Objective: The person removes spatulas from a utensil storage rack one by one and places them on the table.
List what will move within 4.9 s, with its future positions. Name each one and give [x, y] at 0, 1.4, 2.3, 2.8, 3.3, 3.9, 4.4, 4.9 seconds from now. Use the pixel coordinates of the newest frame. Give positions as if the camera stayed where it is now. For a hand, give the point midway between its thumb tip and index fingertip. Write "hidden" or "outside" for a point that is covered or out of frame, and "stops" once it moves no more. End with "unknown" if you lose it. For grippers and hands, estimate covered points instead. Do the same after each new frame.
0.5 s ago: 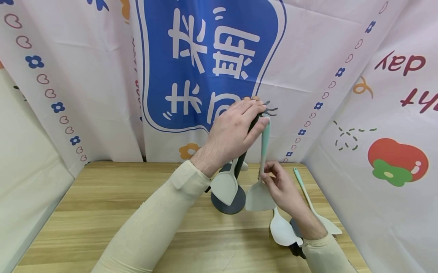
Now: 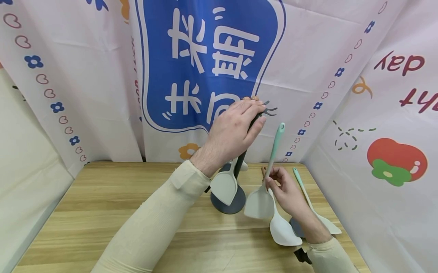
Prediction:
white spatula with mint handle: [266, 179] [257, 201] [256, 206] stops
right hand: [260, 176] [252, 192] [250, 197] [249, 200] [250, 199] [250, 186] [247, 165] [239, 154]

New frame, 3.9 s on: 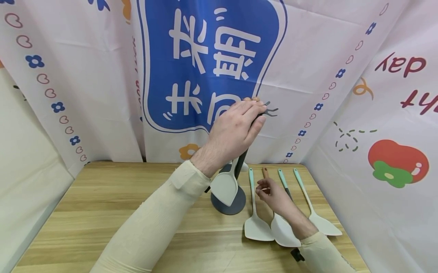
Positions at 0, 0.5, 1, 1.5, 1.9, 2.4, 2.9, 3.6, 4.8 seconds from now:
left hand: [259, 114] [259, 114] [258, 114] [258, 114] [252, 112] [232, 116] [227, 137] [228, 153] [225, 169]
right hand: [251, 186] [248, 166] [239, 155] [233, 157] [231, 158] [231, 157] [230, 161] stops

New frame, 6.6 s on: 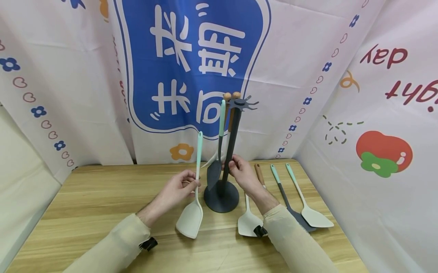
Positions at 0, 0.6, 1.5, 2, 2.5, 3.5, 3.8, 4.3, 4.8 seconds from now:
white spatula with mint handle: [196, 193] [195, 198] [193, 204] stops
left hand: [194, 181] [192, 188] [188, 195] [190, 195] [190, 189] [196, 162] [199, 156] [209, 149] [215, 147]

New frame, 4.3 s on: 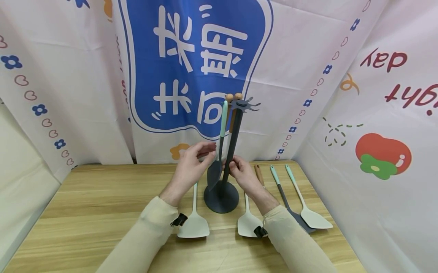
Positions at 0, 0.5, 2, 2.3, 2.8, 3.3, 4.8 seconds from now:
dark gray spatula with mint handle: [220, 152] [221, 152] [206, 154] [201, 154] [191, 161] [181, 172] [180, 198]
left hand: [210, 149] [216, 148] [201, 148] [197, 149] [187, 154] [178, 163] [180, 187]

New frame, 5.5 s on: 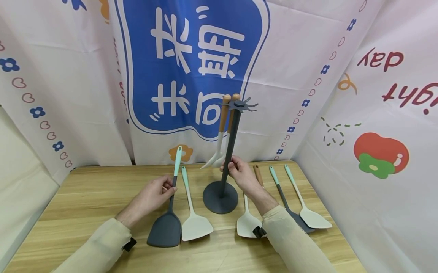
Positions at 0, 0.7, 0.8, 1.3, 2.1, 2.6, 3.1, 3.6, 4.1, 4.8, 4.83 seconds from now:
left hand: [171, 189] [168, 193] [168, 193] [166, 195] [176, 173] [190, 159] [202, 149] [211, 140] [216, 134] stops

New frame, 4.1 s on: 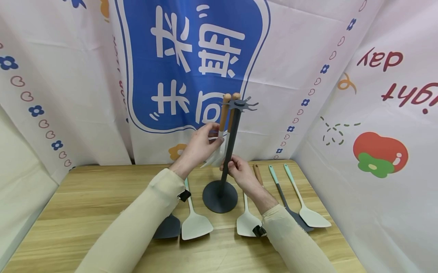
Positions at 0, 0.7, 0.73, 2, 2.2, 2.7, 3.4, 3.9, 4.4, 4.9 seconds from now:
white spatula with wooden handle: [220, 138] [216, 137] [217, 137] [202, 139] [198, 140] [186, 145] [169, 151] [157, 157] [150, 164] [146, 172]
left hand: [216, 133] [215, 132] [215, 131] [199, 132] [196, 133] [184, 136] [168, 141] [157, 145] [149, 152] [146, 160]

